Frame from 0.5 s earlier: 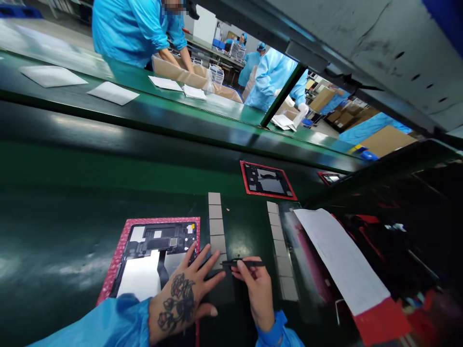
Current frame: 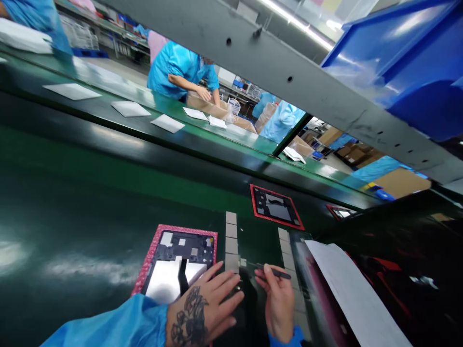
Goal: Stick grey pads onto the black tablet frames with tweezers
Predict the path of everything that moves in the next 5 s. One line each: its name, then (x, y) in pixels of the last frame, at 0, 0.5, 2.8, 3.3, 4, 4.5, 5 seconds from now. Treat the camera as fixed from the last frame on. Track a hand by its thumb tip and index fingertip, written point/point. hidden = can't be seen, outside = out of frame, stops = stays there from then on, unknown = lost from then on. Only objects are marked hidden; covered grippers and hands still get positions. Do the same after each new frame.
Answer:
black tweezers: (270, 270) (204, 241) (285, 230) hidden hidden (283, 291) (255, 280)
black tablet frame on pink bubble wrap: (176, 276) (176, 276) (164, 195) (158, 184) (148, 166) stops
black tablet frame on pink bubble wrap: (276, 206) (276, 206) (276, 206) (260, 204) (240, 201) (175, 291) (176, 284)
small grey pad: (243, 262) (180, 241) hidden hidden hidden hidden hidden
left hand: (230, 319)/(242, 295) (164, 251)/(176, 238) (162, 176)/(160, 174) unknown
right hand: (263, 265)/(266, 266) (200, 236)/(203, 241) (279, 219)/(276, 223) unknown

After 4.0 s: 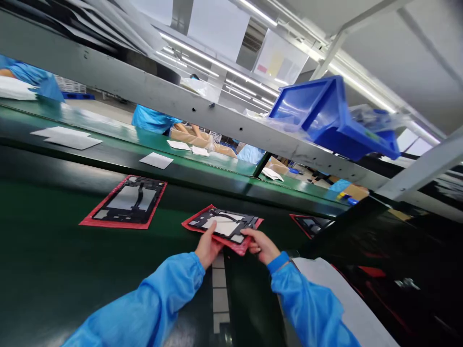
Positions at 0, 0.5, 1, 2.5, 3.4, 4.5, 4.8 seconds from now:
black tweezers: hidden (272, 321) (244, 316) (259, 313) (200, 290) (243, 292) (255, 311)
black tablet frame on pink bubble wrap: (223, 227) outside (156, 339) stops
small grey pad: hidden hidden hidden (234, 309) (173, 294) hidden hidden
left hand: (223, 225)/(225, 226) (140, 341)/(149, 315) outside outside/(229, 344) (161, 334)/(164, 336) (161, 330)/(179, 309) outside/(217, 314)
right hand: (237, 229)/(247, 236) (282, 299)/(262, 309) (244, 310)/(240, 307) (253, 305)/(258, 307) (191, 284)/(198, 288) (237, 285)/(242, 287) (250, 303)/(252, 310)

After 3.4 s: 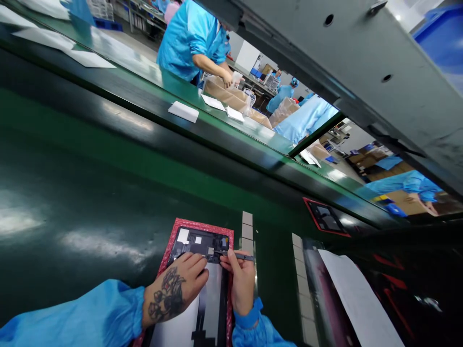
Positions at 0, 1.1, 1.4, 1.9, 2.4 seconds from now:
black tweezers: (236, 255) (277, 269) (284, 287) (280, 286) (288, 273)
left hand: (200, 277)/(203, 280) (201, 276)/(216, 264) (233, 304)/(248, 278) (250, 325)/(258, 290) (248, 327)/(264, 301)
right hand: (230, 249)/(232, 252) (275, 264)/(274, 263) (283, 281)/(278, 283) (278, 282)/(275, 284) (284, 267)/(279, 266)

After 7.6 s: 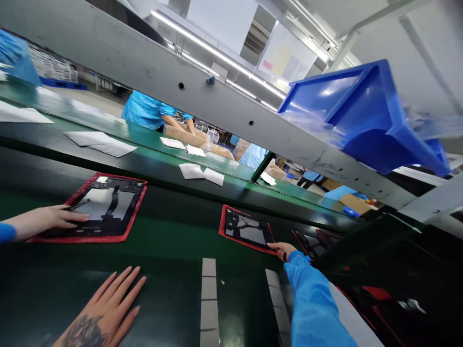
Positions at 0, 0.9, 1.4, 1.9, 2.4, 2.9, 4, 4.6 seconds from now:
black tweezers: hidden (210, 310) outside outside outside outside (181, 339) (188, 334)
black tablet frame on pink bubble wrap: (247, 229) (210, 246) (177, 306) outside stops
left hand: (135, 307)/(148, 277) (206, 240)/(206, 241) unknown
right hand: (270, 240)/(276, 244) (190, 275)/(194, 276) outside outside outside outside (169, 335)/(182, 333) (183, 327)/(187, 333)

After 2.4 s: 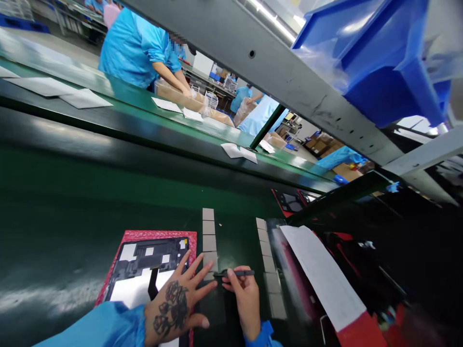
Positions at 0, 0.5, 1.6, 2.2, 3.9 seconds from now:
black tweezers: (234, 274) (239, 274) (190, 253) (194, 249) (212, 249)
small grey pad: hidden (217, 273) (163, 259) stops
left hand: (207, 327)/(219, 283) (208, 327)/(218, 283) (155, 297)/(162, 293) (154, 294)/(165, 285) (178, 323)/(184, 306)
right hand: (230, 270)/(233, 272) (238, 270)/(241, 270) (181, 250)/(190, 251) (190, 244)/(193, 250) (208, 246)/(215, 247)

